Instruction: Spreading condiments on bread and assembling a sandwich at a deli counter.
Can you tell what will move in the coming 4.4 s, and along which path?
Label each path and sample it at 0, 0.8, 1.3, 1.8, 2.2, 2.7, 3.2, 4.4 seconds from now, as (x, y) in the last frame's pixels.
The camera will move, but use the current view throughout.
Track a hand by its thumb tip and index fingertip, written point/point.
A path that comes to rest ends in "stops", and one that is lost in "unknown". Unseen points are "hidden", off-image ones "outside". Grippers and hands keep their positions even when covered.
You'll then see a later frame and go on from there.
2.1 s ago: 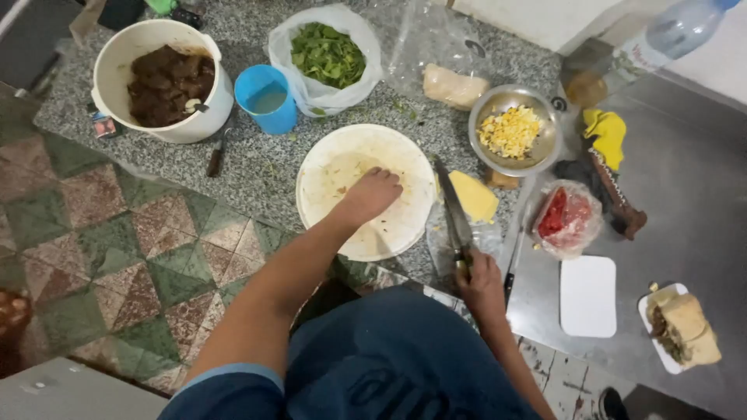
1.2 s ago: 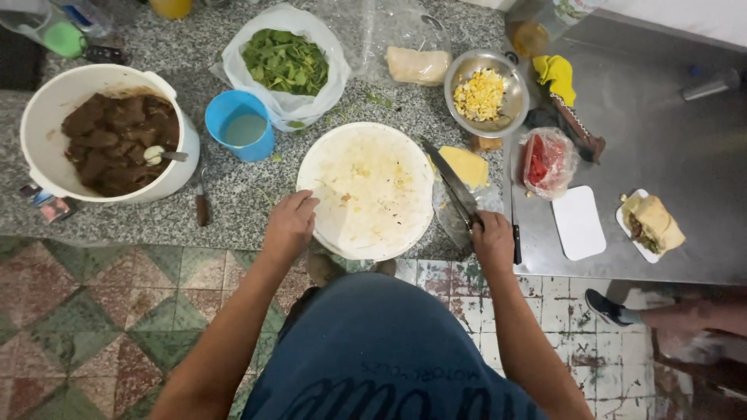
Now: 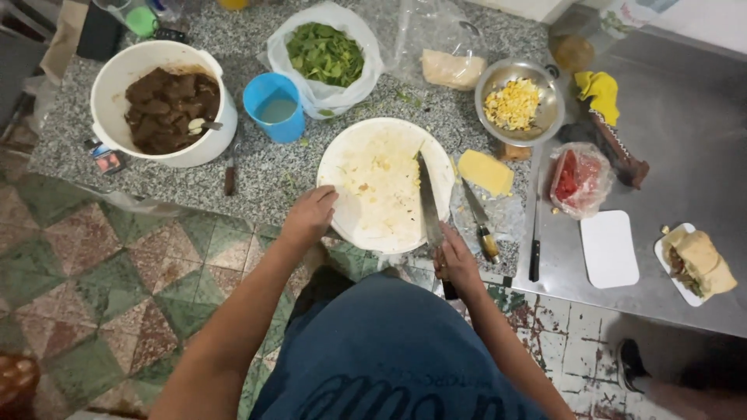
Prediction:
large chef's knife with dark handle: (432, 222) (321, 204) (338, 216) (340, 217) (390, 224) (462, 200) (460, 183) (462, 182)
dark grey cloth: (578, 132) (578, 132) (578, 132) (578, 132) (578, 132) (578, 132) (578, 132) (611, 134)
left hand: (331, 210)/(335, 195) (292, 170)/(300, 153) (295, 182)/(305, 163) (293, 166)/(303, 154) (288, 181)/(299, 167) (306, 205)/(320, 190) (319, 207)/(336, 192) (402, 235)/(415, 213)
right hand: (447, 241)/(442, 222) (341, 228)/(337, 209) (362, 229)/(356, 219) (369, 242)/(359, 225) (406, 259)/(403, 238) (453, 242)/(463, 226) (462, 223)/(471, 209) (651, 132)/(645, 127)

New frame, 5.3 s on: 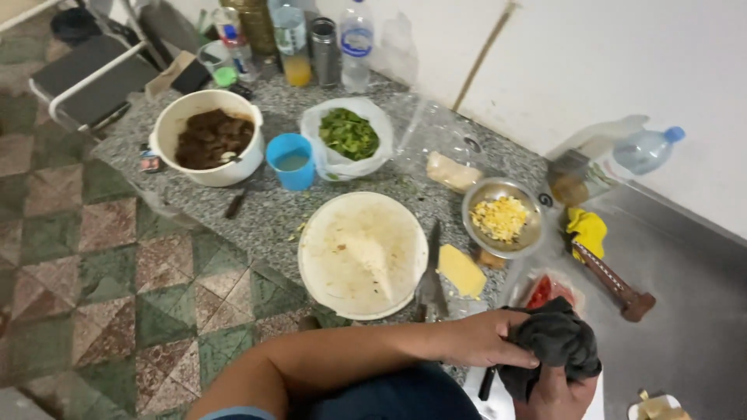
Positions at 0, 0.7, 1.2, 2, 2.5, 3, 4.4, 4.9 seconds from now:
dark grey cloth: (553, 343) (474, 308) (471, 304) (446, 327) (662, 276) (635, 268) stops
bread roll: (453, 173) (453, 173) (453, 173) (453, 173) (453, 173) (453, 173) (443, 144) (403, 127)
clear plastic bag: (441, 145) (441, 145) (441, 145) (441, 145) (441, 145) (441, 145) (436, 140) (467, 129)
left hand: (536, 360)/(553, 343) (426, 328)/(449, 298) (399, 326)/(431, 260) (414, 315)/(426, 287) (372, 242)/(378, 233) (409, 140)/(421, 136) (413, 152)/(425, 140) (386, 149)/(385, 107)
right hand: (552, 337)/(558, 318) (433, 302)/(464, 286) (419, 327)/(421, 311) (438, 336)/(464, 313) (673, 293)/(740, 299) (470, 402)/(493, 393) (474, 165)/(475, 155) (513, 159)/(522, 141)

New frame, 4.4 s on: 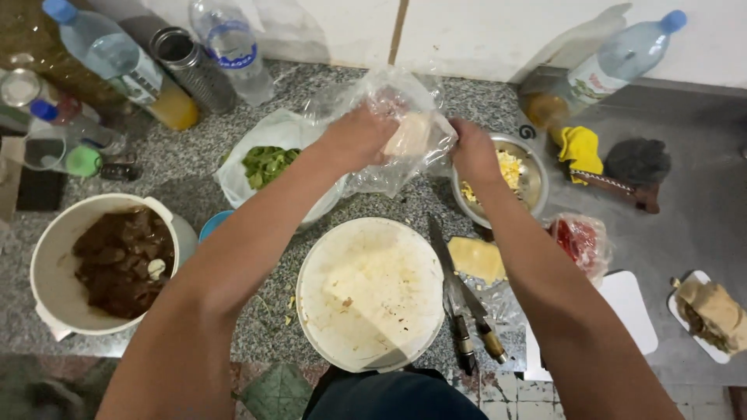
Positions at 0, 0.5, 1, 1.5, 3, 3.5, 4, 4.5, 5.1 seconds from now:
bread roll: (406, 134) (360, 158) (355, 267) (384, 293) (382, 299) (380, 297) (383, 299) (377, 297) (375, 296)
clear plastic bag: (391, 126) (420, 95) (407, 154) stops
long black-handled bread knife: (538, 309) (538, 309) (538, 309) (538, 309) (419, 308) (404, 290) (420, 330) (404, 326) (393, 331)
left hand: (377, 162)/(384, 140) (356, 199)/(328, 143) (354, 293)/(325, 260) (373, 328)/(359, 283) (393, 313)/(388, 272) (393, 312)/(388, 272) (395, 309)/(390, 272) (396, 306)/(386, 269) (394, 303)/(388, 270)
right hand: (449, 141)/(444, 128) (488, 113)/(490, 87) (534, 256)/(555, 227) (544, 369)/(555, 351) (447, 350)/(434, 327) (430, 327)/(422, 305) (440, 368)/(432, 343) (417, 355)/(413, 329) (412, 370)/(406, 344)

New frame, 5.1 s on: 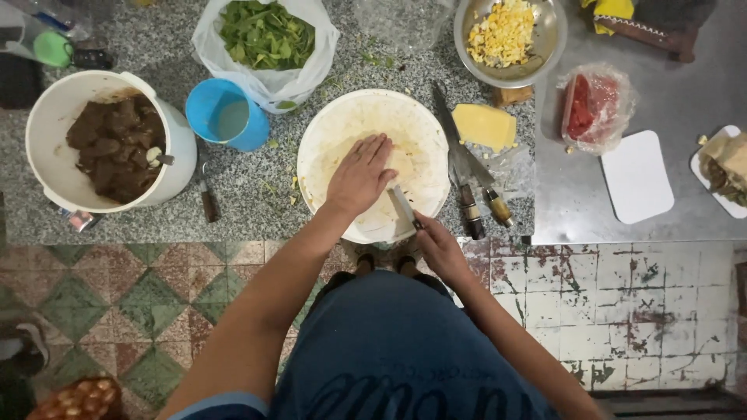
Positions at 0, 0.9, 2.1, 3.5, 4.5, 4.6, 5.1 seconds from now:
long black-handled bread knife: (398, 196) (373, 185) (370, 203) (351, 193) (344, 198) (342, 196) (380, 269)
left hand: (398, 173)/(390, 141) (394, 171)/(392, 143) (354, 147)/(363, 122) (383, 196)/(386, 159) stops
right hand: (418, 233)/(412, 211) (390, 224)/(387, 202) (393, 225)/(386, 211) (383, 223)/(373, 208) (373, 225)/(365, 209) (374, 230)/(364, 213) (423, 296)/(413, 283)

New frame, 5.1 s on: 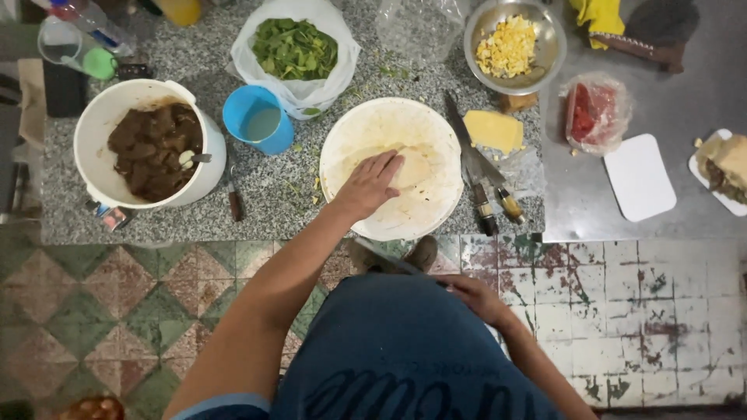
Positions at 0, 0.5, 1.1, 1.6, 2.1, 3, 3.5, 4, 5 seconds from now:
bread roll: (399, 170) (388, 166) (397, 156) (384, 170) (387, 171) (385, 166) (384, 168) (377, 164) (393, 158)
long black-handled bread knife: (399, 264) (563, 207) (562, 180) stops
left hand: (400, 193)/(400, 159) (398, 185)/(393, 146) (410, 175)/(387, 151) (356, 159)/(341, 144) (377, 163)/(371, 138) (382, 168)/(375, 135) (383, 161)/(377, 133) (426, 175)/(422, 142) (409, 163)/(405, 132)
right hand: (442, 289)/(430, 278) (565, 241)/(571, 222) (557, 224)/(573, 202) (556, 237)/(561, 215) (534, 239)/(535, 218) (487, 227)/(490, 206) (489, 251)/(493, 230) (503, 250)/(505, 228) (532, 231)/(531, 212)

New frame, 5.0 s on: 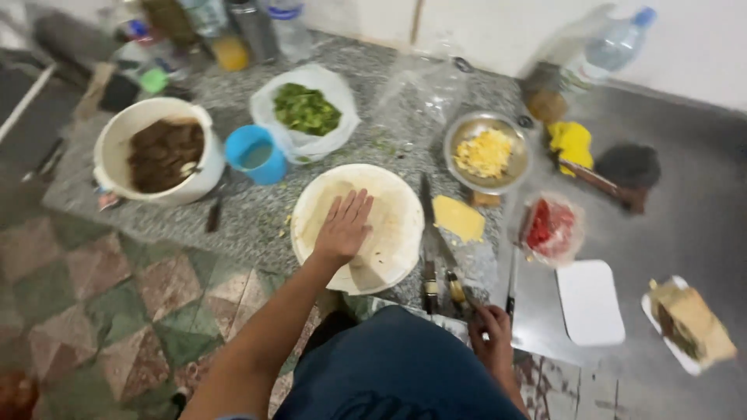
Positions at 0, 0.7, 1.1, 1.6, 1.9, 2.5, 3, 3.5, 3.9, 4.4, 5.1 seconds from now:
left hand: (370, 226)/(371, 198) (344, 224)/(337, 196) (340, 224)/(336, 199) (249, 231)/(249, 211) (244, 214)/(238, 188) (205, 237)/(221, 218) (213, 235)/(225, 214) (273, 260)/(282, 241) (284, 270)/(294, 253) (301, 269)/(293, 237) (315, 271)/(307, 237)
right hand: (473, 325)/(475, 305) (465, 315)/(462, 294) (445, 308)/(444, 289) (372, 291)/(373, 270) (361, 277)/(358, 257) (335, 269)/(336, 251) (419, 296)/(433, 279) (446, 291)/(455, 273) (448, 286)/(458, 270) (442, 293)/(454, 276) (439, 297)/(438, 279)

